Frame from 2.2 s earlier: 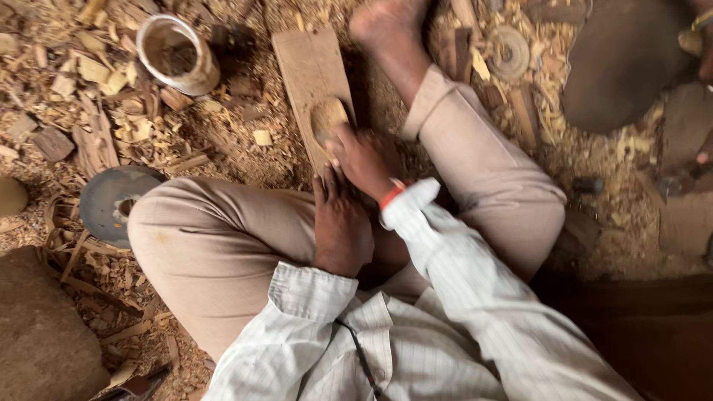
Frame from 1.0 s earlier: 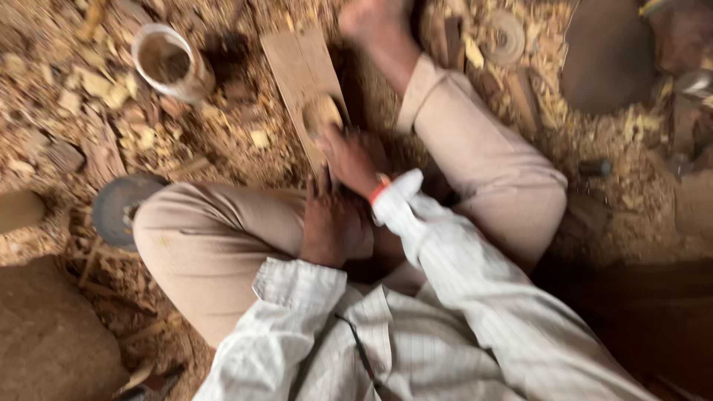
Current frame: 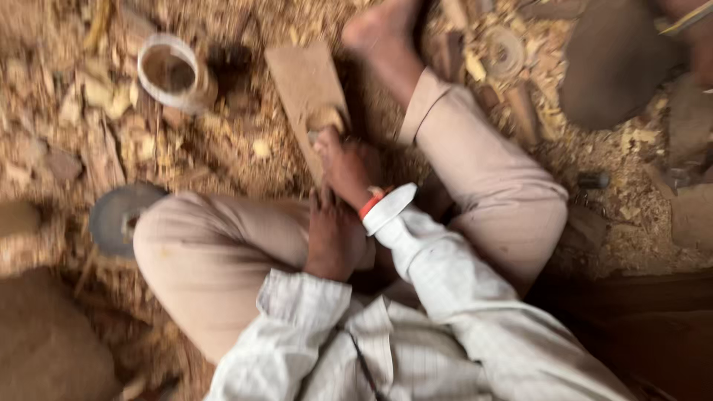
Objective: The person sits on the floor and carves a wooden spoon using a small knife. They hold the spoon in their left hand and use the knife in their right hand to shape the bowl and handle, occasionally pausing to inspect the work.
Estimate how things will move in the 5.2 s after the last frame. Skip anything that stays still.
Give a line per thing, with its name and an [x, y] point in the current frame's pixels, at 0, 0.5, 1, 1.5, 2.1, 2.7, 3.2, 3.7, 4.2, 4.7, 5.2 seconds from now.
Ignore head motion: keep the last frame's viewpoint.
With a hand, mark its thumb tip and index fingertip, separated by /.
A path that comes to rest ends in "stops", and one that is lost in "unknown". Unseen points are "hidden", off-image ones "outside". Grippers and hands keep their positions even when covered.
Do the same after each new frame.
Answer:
wooden spoon: [325, 120] [324, 137] [320, 128] [329, 143] [328, 130] [328, 133] [328, 119] [328, 135] [322, 113] [326, 127] [324, 123]
small folded piece of sandpaper: [315, 137] [322, 129] [328, 120] [344, 155] [354, 144] [365, 133] [353, 110] [354, 136] [323, 135] hidden hidden
left hand: [366, 212]/[356, 175] [360, 208]/[347, 173] [361, 229]/[347, 183] [362, 210]/[352, 179] [361, 205]/[353, 178] [358, 209]/[347, 184] [355, 196]/[346, 164] [356, 195]/[344, 156] [359, 204]/[345, 165] [362, 209]/[350, 169] [359, 220]/[349, 175]
right hand: [323, 137]/[330, 130] [341, 150]/[338, 133] [341, 139]/[339, 125] [345, 141]/[342, 114] [347, 132]/[347, 117] [367, 137]/[372, 136] [355, 122]/[357, 117] [353, 122]/[355, 115] [337, 136]/[334, 125] [333, 149]/[331, 141] [339, 137]/[338, 124]

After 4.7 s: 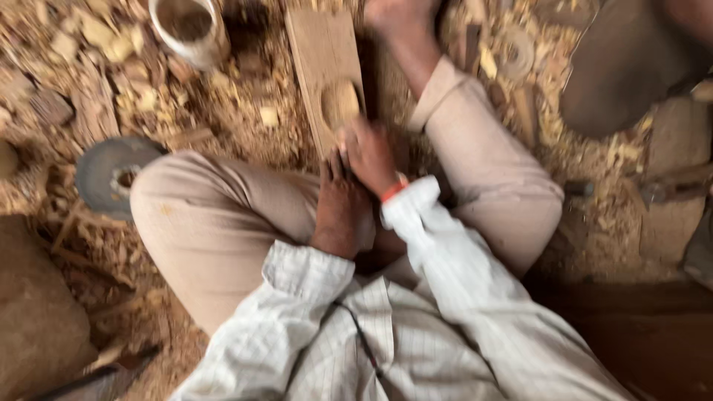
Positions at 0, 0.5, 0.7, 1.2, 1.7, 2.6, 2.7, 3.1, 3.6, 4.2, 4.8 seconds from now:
wooden spoon: [340, 107] [338, 103] [340, 123] [332, 100] [340, 100] [342, 111] stops
small folded piece of sandpaper: hidden hidden hidden hidden hidden [377, 153] [377, 149] [378, 155] [367, 146] [391, 148] [383, 159]
left hand: [369, 195]/[361, 153] [365, 206]/[359, 159] [368, 203]/[359, 153] [362, 213]/[359, 156] [368, 189]/[359, 145] [372, 154]/[367, 155] [367, 151]/[364, 159] [366, 144]/[360, 160] [369, 156]/[368, 149] [395, 169]/[384, 151] [373, 160]/[380, 148]
right hand: [346, 131]/[344, 123] [352, 118]/[352, 106] [348, 124]/[346, 110] [353, 109]/[355, 93] [350, 122]/[347, 106] [400, 143]/[375, 153] [400, 142]/[371, 156] [387, 153]/[378, 138] [381, 165]/[378, 134] [388, 157]/[392, 127] [395, 158]/[395, 151]

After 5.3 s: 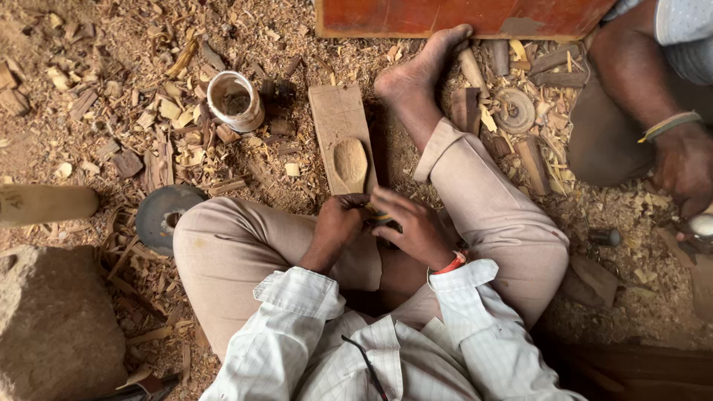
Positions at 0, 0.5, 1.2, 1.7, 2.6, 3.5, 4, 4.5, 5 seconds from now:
small folded piece of sandpaper: [373, 212] [374, 211] [382, 210] [376, 214] [361, 190] [356, 152] [364, 159] [363, 157] [365, 170]
left hand: [368, 211]/[370, 202] [370, 209]/[375, 207] [382, 199]/[380, 211] [379, 205]/[375, 212] [368, 224]/[357, 207] [365, 229]/[359, 224] [365, 228]/[363, 213] [370, 235]/[364, 227] [366, 252]/[359, 226]
right hand: [378, 232]/[379, 202] [375, 232]/[381, 222] [393, 201]/[389, 202] [390, 216]/[377, 207] [360, 182]/[363, 179] [365, 165]/[365, 162] [365, 160]/[364, 156] [367, 165]/[371, 163] [362, 180]/[363, 167]

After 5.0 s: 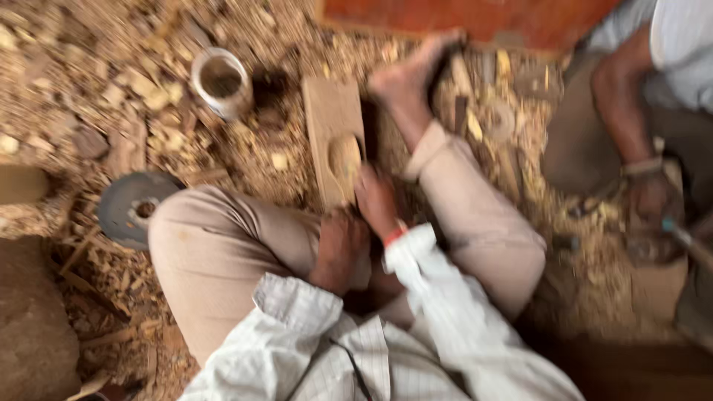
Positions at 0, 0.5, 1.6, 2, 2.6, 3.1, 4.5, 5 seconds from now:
wooden spoon: [344, 160] [343, 164] [341, 169] [340, 159] [339, 170] [334, 137] [337, 142] [340, 161]
small folded piece of sandpaper: [356, 170] [355, 178] [354, 187] [352, 176] [353, 190] [346, 142] [347, 148] [353, 179]
left hand: [355, 253]/[348, 227] [357, 247]/[349, 219] [331, 215]/[324, 202] [326, 204]/[326, 181] [338, 200]/[336, 179] [331, 193]/[327, 182] [336, 183]/[332, 176] [333, 185]/[335, 170]
right hand: [352, 180]/[354, 167] [358, 197]/[350, 179] [356, 182]/[344, 167] [357, 184]/[345, 171] [354, 176]/[349, 162] [361, 186]/[350, 167] [358, 178]/[348, 163] [356, 175]/[346, 161]

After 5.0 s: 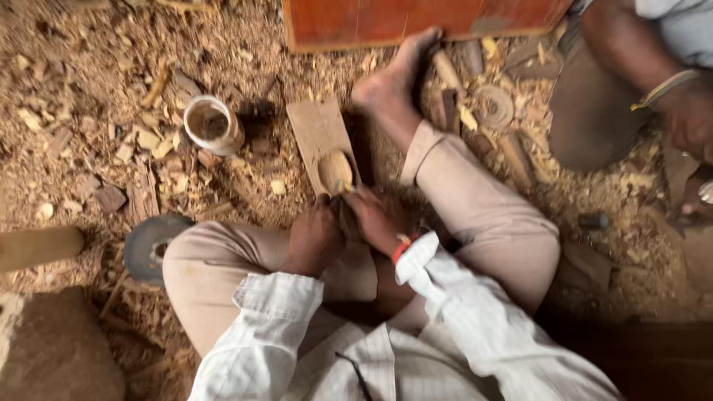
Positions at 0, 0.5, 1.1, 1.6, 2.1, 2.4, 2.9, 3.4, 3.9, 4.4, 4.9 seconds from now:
wooden spoon: [334, 173] [329, 157] [332, 160] [331, 152] [333, 176] [334, 185] [331, 162] [334, 183] [330, 166] [336, 173] [336, 176]
small folded piece of sandpaper: [345, 188] [336, 158] [343, 170] [342, 154] [345, 186] [348, 195] [340, 160] [344, 195] [337, 167] [343, 186] [340, 182]
left hand: [329, 197]/[329, 182] [329, 201]/[327, 190] [333, 201]/[330, 185] [332, 197]/[331, 180] [339, 207]/[333, 189] [333, 197]/[328, 189] [332, 205]/[328, 196] [327, 198]/[324, 187] [324, 206]/[323, 190] [357, 240]/[341, 201] [349, 239]/[339, 190]
right hand: [348, 185]/[336, 173] [353, 192]/[343, 179] [348, 182]/[346, 178] [354, 186]/[346, 177] [351, 188]/[352, 182] [355, 192]/[353, 183] [357, 198]/[355, 190] [356, 201]/[347, 189] [350, 203]/[344, 191] [352, 206]/[344, 191] [349, 204]/[341, 198]

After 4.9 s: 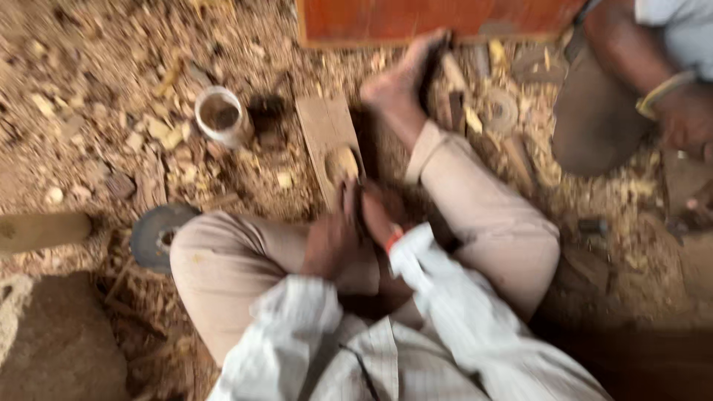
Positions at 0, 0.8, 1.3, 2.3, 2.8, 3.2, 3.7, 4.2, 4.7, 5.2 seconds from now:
wooden spoon: [341, 165] [334, 157] [337, 179] [330, 163] [335, 164] [340, 156] [341, 148] [338, 168] [330, 167] [333, 174]
small folded piece of sandpaper: [345, 171] [341, 165] [349, 198] [338, 179] [344, 185] [340, 174] [332, 154] [343, 183] [338, 150] [397, 207]
left hand: [352, 228]/[343, 178] [349, 217]/[349, 168] [351, 205]/[353, 154] [364, 243]/[348, 214] [374, 242]/[364, 210] [375, 249]/[366, 221] [373, 248]/[364, 221] [376, 247]/[369, 216] [371, 251]/[351, 216] [361, 212]/[341, 215]
right hand: [353, 194]/[345, 188] [351, 194]/[345, 184] [354, 200]/[346, 189] [346, 203]/[342, 177] [336, 198]/[332, 170] [339, 192]/[328, 172] [335, 182]/[330, 163] [339, 187]/[332, 165] [353, 170]/[342, 150] [399, 212]/[391, 220]

